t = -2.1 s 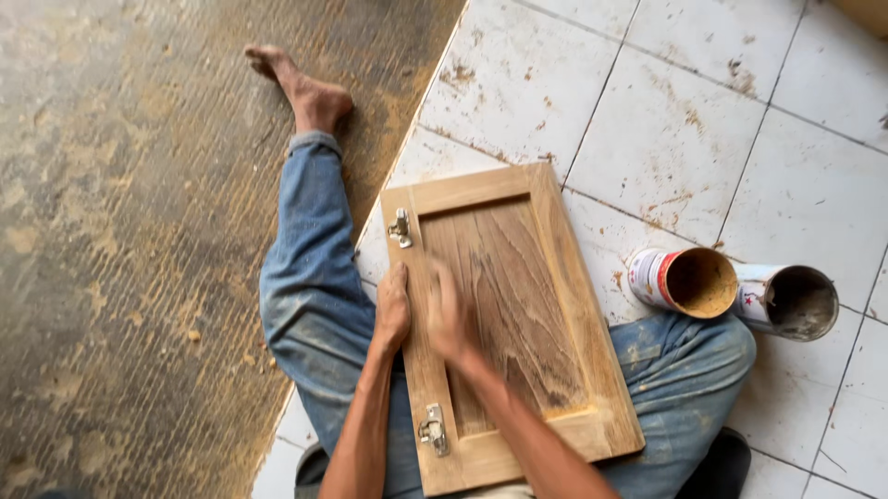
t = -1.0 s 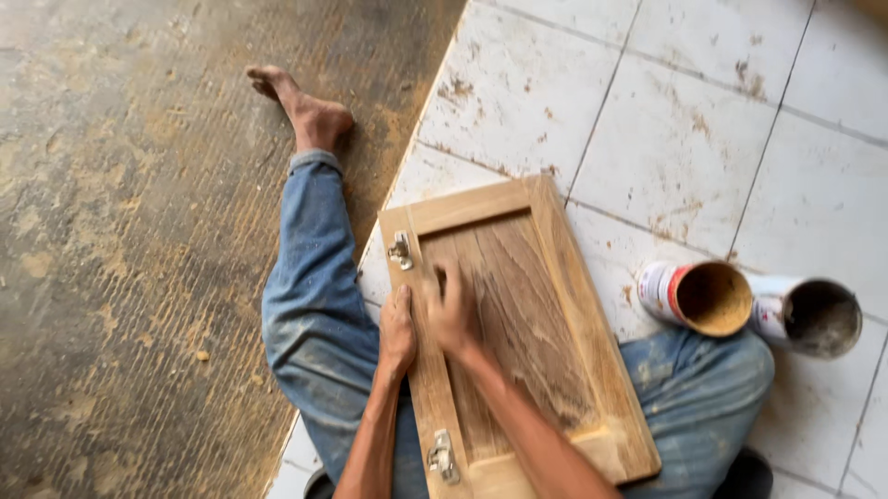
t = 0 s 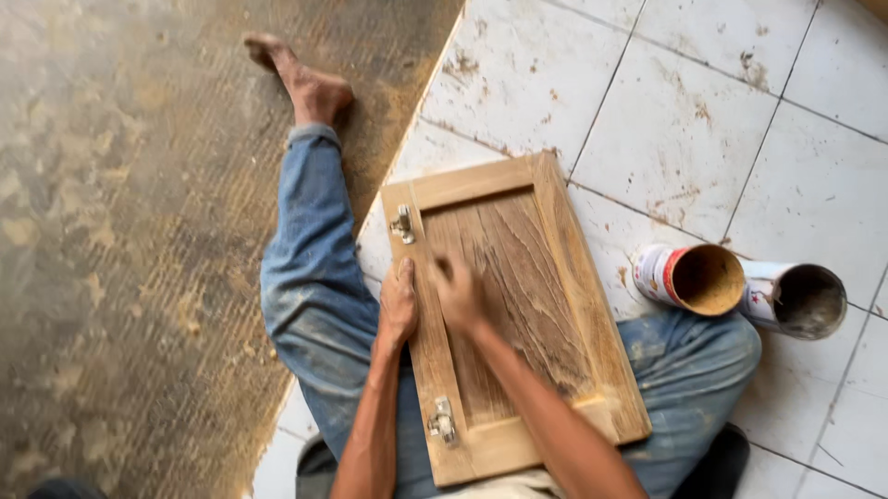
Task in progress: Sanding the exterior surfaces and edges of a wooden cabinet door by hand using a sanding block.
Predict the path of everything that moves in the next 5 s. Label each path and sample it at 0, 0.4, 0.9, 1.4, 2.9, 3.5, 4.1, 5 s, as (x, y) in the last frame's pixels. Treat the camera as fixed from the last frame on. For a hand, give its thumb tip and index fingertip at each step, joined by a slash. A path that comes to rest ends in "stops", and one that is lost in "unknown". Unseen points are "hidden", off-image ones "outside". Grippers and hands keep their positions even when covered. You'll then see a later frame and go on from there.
folded piece of sandpaper: (441, 268) (451, 283) (450, 271) (451, 288) (449, 284) (445, 257) (445, 256) (438, 223)
left hand: (409, 260)/(416, 265) (412, 264)/(422, 271) (415, 262)/(420, 267) (412, 270)/(424, 283) (414, 266)/(416, 270) (413, 267)/(414, 273) (408, 261)/(409, 269) (412, 256)/(417, 263)
right hand: (426, 270)/(429, 250) (437, 286)/(440, 270) (441, 271)/(449, 247) (452, 311)/(445, 279) (451, 317)/(451, 290) (441, 263)/(443, 241) (444, 269)/(444, 246) (440, 243)/(436, 214)

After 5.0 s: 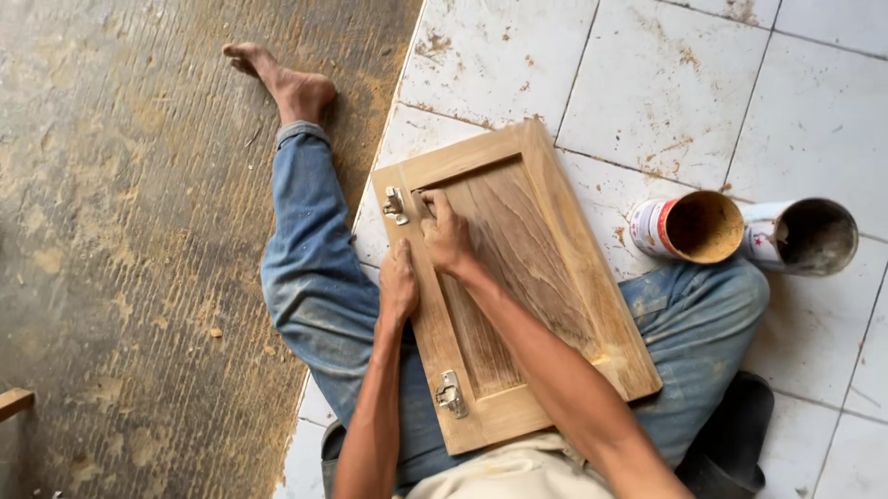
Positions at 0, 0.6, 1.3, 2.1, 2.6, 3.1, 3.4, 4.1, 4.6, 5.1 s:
folded piece of sandpaper: (423, 204) (472, 347) (421, 306) (427, 224) (433, 234) (453, 295) (447, 259) (466, 325) (471, 350) (444, 247)
right hand: (427, 224)/(420, 195) (475, 381)/(464, 348) (431, 333)/(433, 297) (427, 245)/(425, 207) (431, 248)/(431, 224) (455, 318)/(450, 289) (443, 288)/(443, 253) (473, 346)/(475, 317) (482, 382)/(479, 360) (435, 253)/(445, 229)

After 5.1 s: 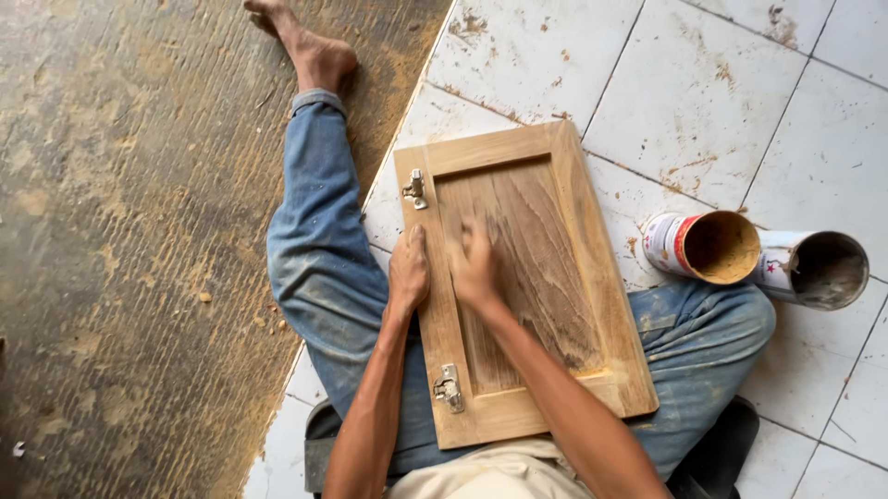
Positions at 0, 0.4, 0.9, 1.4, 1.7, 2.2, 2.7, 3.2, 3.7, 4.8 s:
folded piece of sandpaper: (458, 238) (463, 300) (473, 332) (466, 289) (487, 316) (615, 312) (594, 349) (483, 389) (621, 330) (501, 298)
left hand: (418, 230)/(422, 235) (413, 233)/(428, 246) (422, 236)/(431, 252) (427, 227)/(433, 242) (425, 234)/(428, 243) (467, 359)/(464, 360) (478, 398)/(470, 400) (437, 269)/(427, 257) (479, 291)/(474, 260) (443, 241)/(407, 216)
right hand: (448, 245)/(461, 221) (469, 315)/(469, 306) (476, 356)/(479, 338) (473, 324)/(472, 296) (505, 348)/(504, 320) (616, 329)/(626, 304) (580, 366)/(588, 350) (496, 421)/(478, 412) (617, 356)/(611, 340) (489, 353)/(474, 312)

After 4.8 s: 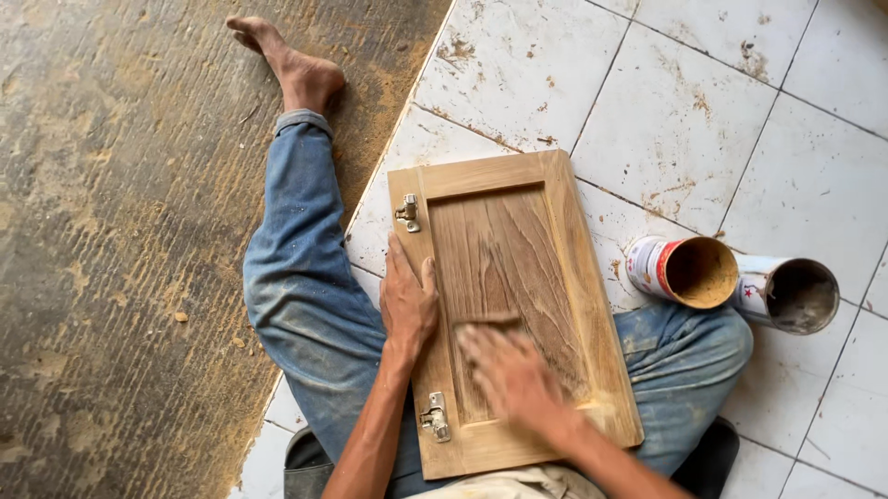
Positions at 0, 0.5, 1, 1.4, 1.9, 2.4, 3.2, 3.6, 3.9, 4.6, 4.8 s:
folded piece of sandpaper: (488, 327) (496, 269) (528, 197) (522, 203) (529, 261) (555, 352) (541, 331) (566, 361) (524, 236) (513, 245) (564, 342)
left hand: (429, 268)/(392, 243) (493, 285)/(497, 250) (545, 250)/(539, 206) (545, 247)/(545, 205) (553, 316)/(565, 286) (556, 418)/(578, 392) (553, 387)/(564, 348) (559, 391)/(579, 386) (544, 296)/(559, 254) (528, 289)/(527, 266) (567, 406)/(586, 371)
right hand: (477, 384)/(461, 342) (570, 306)/(557, 282) (731, 363)/(727, 341) (721, 356)/(713, 339) (713, 355)/(702, 340) (711, 356)/(700, 341) (712, 355)/(698, 338) (711, 354)/(698, 335) (710, 357)/(696, 338) (705, 351)/(690, 334) (710, 349)/(693, 331)

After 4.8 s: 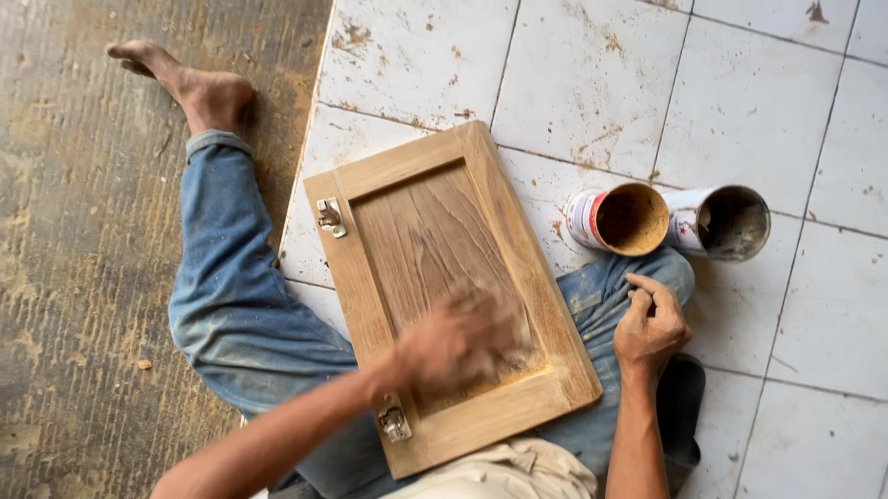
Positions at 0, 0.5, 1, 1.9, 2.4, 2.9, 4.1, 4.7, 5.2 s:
folded piece of sandpaper: (499, 322) (480, 283) (450, 210) (443, 187) (460, 248) (443, 204) (453, 222) (489, 306) (432, 190)
left hand: (509, 385)/(528, 345) (492, 336)/(509, 306) (481, 242)/(479, 204) (481, 214)/(472, 182) (498, 283)/(490, 244) (479, 232)/(474, 199) (490, 266)/(477, 207) (491, 342)/(510, 316) (456, 226)/(453, 189)

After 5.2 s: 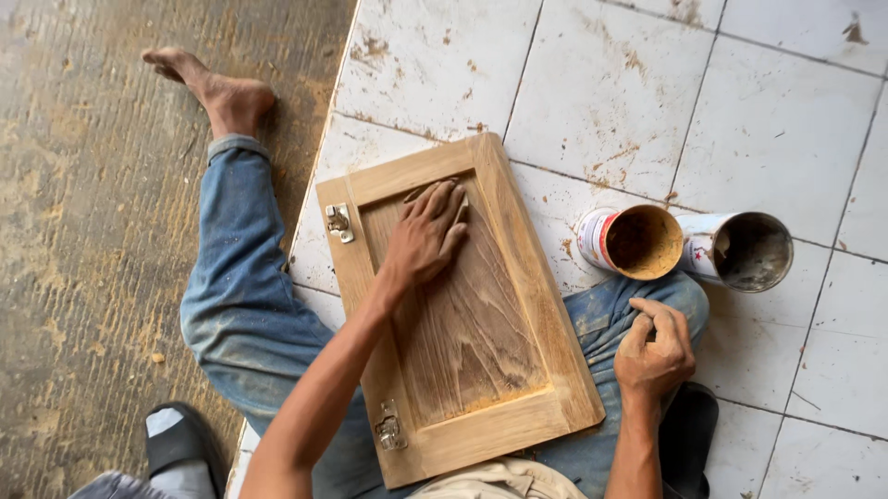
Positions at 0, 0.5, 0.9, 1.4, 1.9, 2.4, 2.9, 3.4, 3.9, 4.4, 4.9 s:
folded piece of sandpaper: (444, 198) (468, 242) (477, 278) (512, 356) (426, 212) (426, 224) (440, 295) (421, 280) (400, 229) (428, 222) (368, 288)
left hand: (466, 236)/(466, 199) (495, 282)/(492, 251) (508, 324)/(507, 292) (510, 423)/(530, 399) (447, 249)/(455, 212) (455, 254)/(457, 227) (455, 329)/(466, 302) (445, 313)/(419, 275) (438, 271)/(429, 229) (458, 268)/(465, 228) (376, 285)/(390, 285)
right hand: (653, 323)/(632, 312) (654, 324)/(633, 314) (652, 323)/(630, 315) (653, 320)/(631, 311) (652, 323)/(630, 313) (651, 327)/(632, 315) (654, 326)/(634, 312) (650, 331)/(634, 313) (651, 323)/(630, 311) (649, 326)/(630, 316) (469, 381)/(454, 345)

